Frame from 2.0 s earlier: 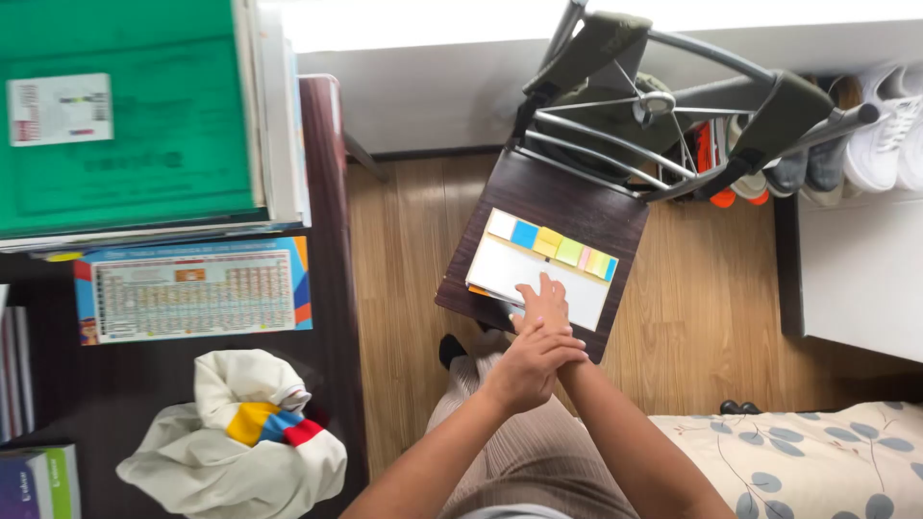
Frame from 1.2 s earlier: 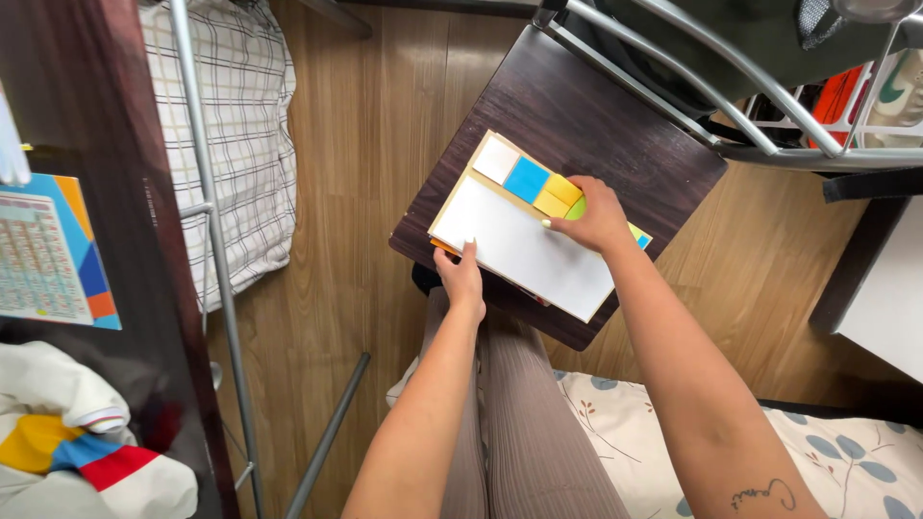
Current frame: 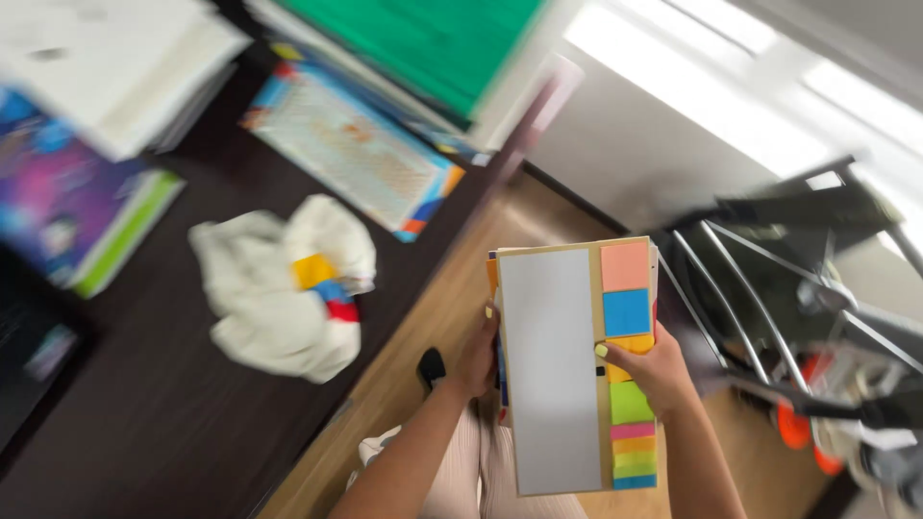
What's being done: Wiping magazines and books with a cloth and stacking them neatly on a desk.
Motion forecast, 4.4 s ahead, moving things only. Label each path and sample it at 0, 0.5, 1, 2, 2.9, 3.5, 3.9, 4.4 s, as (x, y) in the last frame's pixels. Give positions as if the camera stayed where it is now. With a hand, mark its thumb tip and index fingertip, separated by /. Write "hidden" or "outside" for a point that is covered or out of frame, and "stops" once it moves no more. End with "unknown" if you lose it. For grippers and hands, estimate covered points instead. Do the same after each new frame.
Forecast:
stack of books topped with a sticky-note pad: (574, 368) (202, 448) (119, 397) stops
white cloth with yellow, blue and red stripe: (288, 291) (288, 291) (288, 291) (344, 265) (322, 199) (393, 239) (423, 265) (391, 264)
orange Mandalas coloring book: hidden hidden (99, 507) (330, 248) (341, 270) (341, 260) (338, 264) (285, 242)
left hand: (506, 302)/(513, 291) (161, 426)/(155, 426) (64, 494)/(49, 490) (292, 271)/(310, 261) (263, 272)/(292, 263) (284, 262)/(299, 258) (289, 265)/(293, 259) (322, 277)/(336, 256)
right hand: (583, 350)/(611, 328) (209, 408)/(233, 371) (241, 291)/(222, 272) (356, 305)/(331, 278) (328, 225)/(310, 213) (386, 263)/(377, 231) (417, 280)/(406, 246) (406, 225)/(412, 196)

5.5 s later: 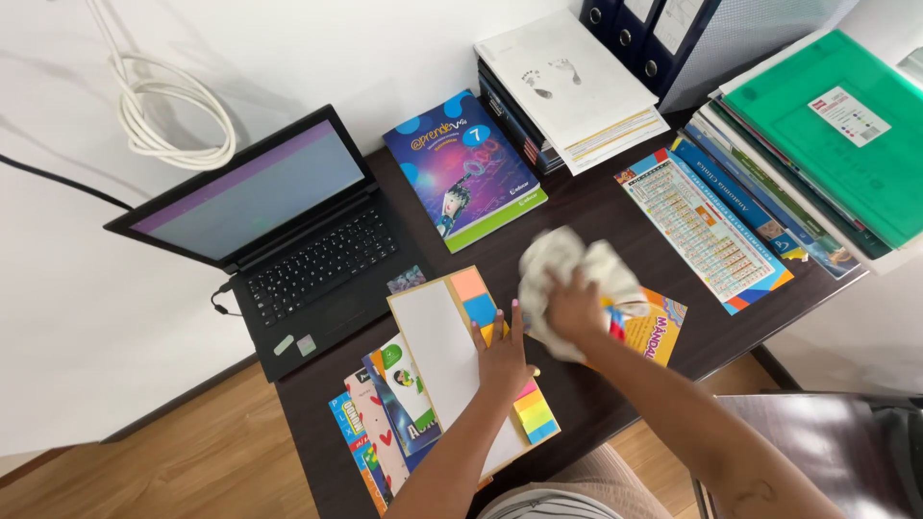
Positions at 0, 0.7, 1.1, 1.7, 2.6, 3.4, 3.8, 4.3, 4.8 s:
white cloth with yellow, blue and red stripe: (577, 291) (625, 320) (658, 363) (710, 356) (711, 282) (706, 292) (716, 268) (652, 297) (683, 299)
orange Mandalas coloring book: (635, 324) (584, 310) (592, 319) (603, 315) (689, 307) (629, 294) (640, 292) (595, 316) (601, 319)
left hand: (534, 369)/(516, 303) (576, 371)/(571, 330) (581, 373)/(585, 332) (586, 346)/(598, 335) (657, 285)/(674, 264) (596, 290)/(603, 274) (620, 282)/(641, 261) (590, 295)/(606, 280) (572, 314)/(589, 300)
right hand: (550, 309)/(549, 293) (593, 342)/(586, 320) (626, 389)/(617, 353) (689, 371)/(689, 339) (668, 314)/(661, 293) (703, 270)/(695, 250) (691, 277)/(677, 237) (608, 317)/(599, 289) (632, 306)/(635, 274)

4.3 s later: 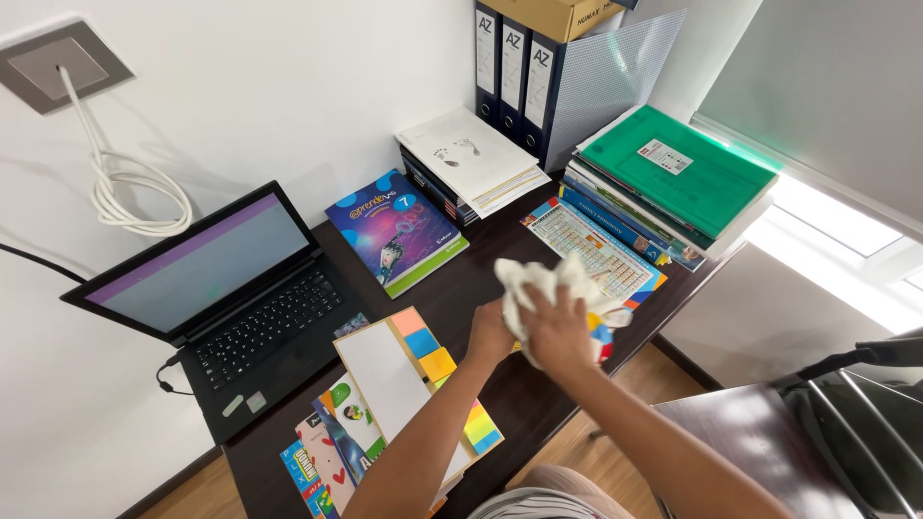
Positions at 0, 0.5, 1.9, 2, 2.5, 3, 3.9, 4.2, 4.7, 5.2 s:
white cloth with yellow, blue and red stripe: (560, 306) (587, 306) (579, 278) (553, 286) (544, 282) (553, 284) (557, 275) (528, 322) (524, 337) (570, 297)
orange Mandalas coloring book: (522, 334) (526, 334) (524, 286) (508, 290) (501, 303) (499, 302) (511, 303) (532, 333) (543, 316) (500, 229)
left hand: (515, 317)/(525, 302) (502, 334)/(513, 319) (505, 289)/(523, 268) (506, 294)/(522, 280) (485, 295)/(498, 290) (484, 297)/(498, 283) (503, 328)/(493, 312) (499, 364)/(498, 362) (495, 361)/(501, 360) (485, 263)/(465, 239)
right hand: (529, 329)/(517, 307) (550, 320)/(547, 293) (567, 291)/(549, 253) (541, 309)/(519, 276) (534, 306)/(506, 262) (535, 304)/(506, 262) (549, 244)/(554, 224) (516, 353)/(503, 341) (512, 348)/(504, 340) (540, 283)/(539, 273)

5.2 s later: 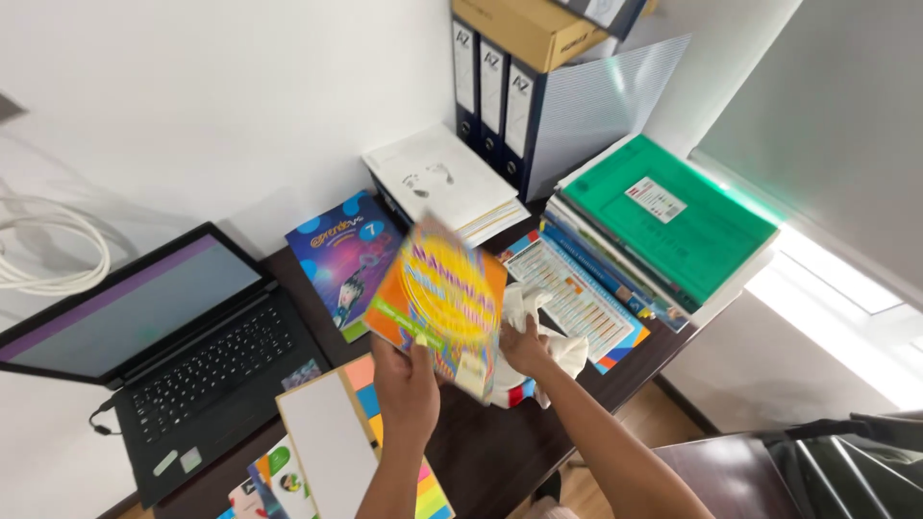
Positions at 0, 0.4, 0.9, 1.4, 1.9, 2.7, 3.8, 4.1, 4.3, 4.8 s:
orange Mandalas coloring book: (437, 306) (644, 180) (676, 181) (638, 215) (643, 207) (647, 206) (638, 215) stops
left hand: (416, 345)/(399, 313) (641, 281)/(620, 260) (582, 171)/(572, 151) (555, 206)/(555, 192) (561, 201)/(568, 186) (587, 227)/(614, 216) (601, 253)/(622, 218) (483, 344)/(482, 319) (383, 434)/(371, 414) outside
right hand: (500, 335)/(503, 320) (678, 251)/(692, 234) (735, 208)/(751, 196) (694, 226)/(720, 216) (656, 270)/(653, 246) (651, 268)/(647, 247) (637, 268)/(641, 237) (531, 338)/(519, 310) (457, 418)/(434, 399) outside

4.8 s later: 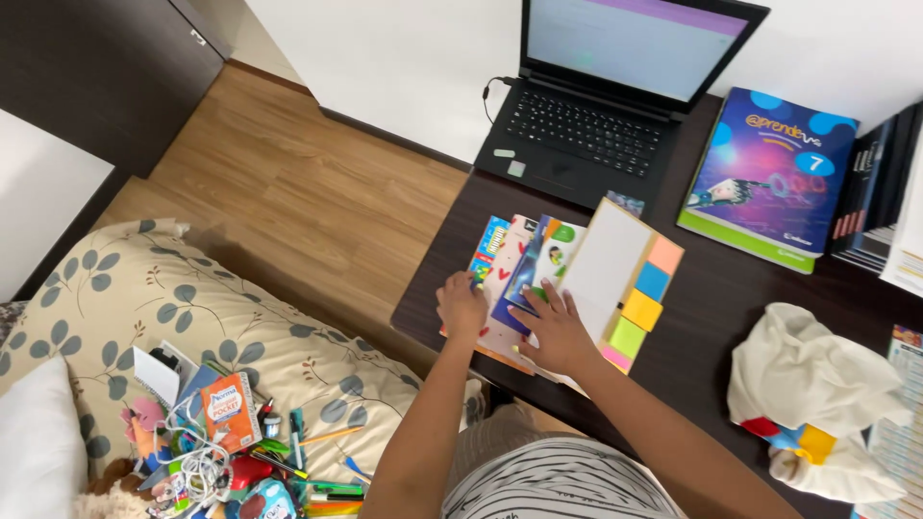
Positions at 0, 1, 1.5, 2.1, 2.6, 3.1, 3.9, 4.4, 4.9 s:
white cloth with yellow, blue and red stripe: (810, 401) (810, 401) (811, 402) (804, 366) (785, 327) (799, 377) (760, 404) (783, 354) (767, 345)
yellow Cheito activity book: hidden (548, 194) (697, 342) (722, 375) (741, 371) (748, 359) (742, 374) (760, 377) (756, 383)
left hand: (477, 291)/(474, 278) (512, 188)/(519, 164) (671, 330)/(673, 296) (693, 334)/(686, 329) (696, 324)/(695, 306) (810, 355)/(776, 329) (690, 332)/(700, 309) (669, 367)/(691, 335) (673, 355)/(685, 337)
right hand: (520, 350)/(511, 313) (632, 293)/(662, 252) (808, 384)/(825, 358) (735, 343)/(743, 317) (778, 296)/(792, 273) (806, 350)/(796, 345) (702, 381)/(728, 358) (741, 330)/(756, 311) (730, 325)/(735, 304)

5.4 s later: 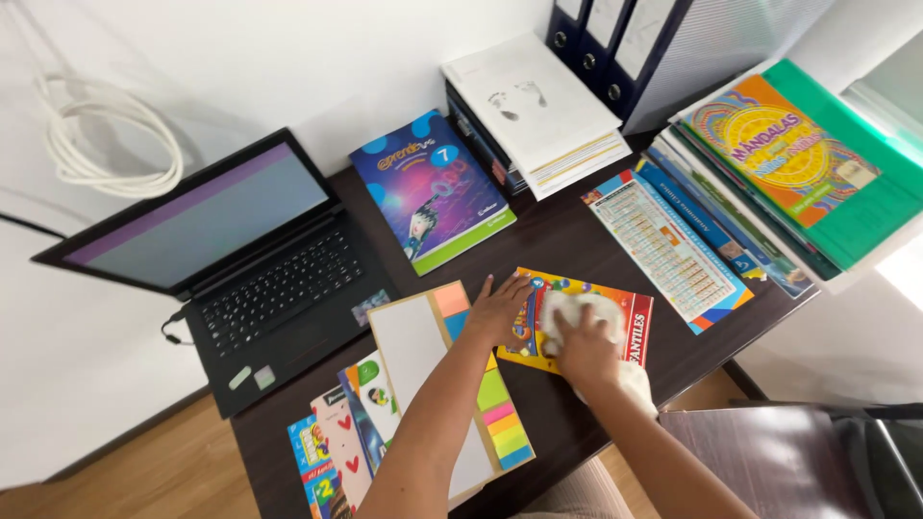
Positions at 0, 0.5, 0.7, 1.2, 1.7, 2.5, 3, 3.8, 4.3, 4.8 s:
white cloth with yellow, blue and red stripe: (594, 339) (616, 309) (582, 332) (622, 283) (606, 337) (606, 305) (604, 300) (604, 300) (604, 300) (609, 315)
yellow Cheito activity book: (574, 326) (586, 331) (604, 333) (600, 333) (619, 313) (581, 339) (593, 332) stops
left hand: (521, 350)/(530, 291) (562, 390)/(533, 327) (572, 403)/(558, 358) (592, 410)/(560, 346) (596, 383)/(576, 338) (585, 394)/(573, 353) (330, 357)/(315, 344) (317, 375)/(307, 353) (313, 380)/(301, 344) (404, 333)/(396, 305)
right hand: (558, 346)/(557, 312) (586, 303)/(590, 283) (551, 341)/(541, 315) (600, 277)/(592, 257) (580, 349)/(573, 306) (595, 299)/(595, 256) (408, 339)/(392, 314) (332, 368)/(317, 322) (330, 357)/(313, 312) (544, 319)/(548, 278)

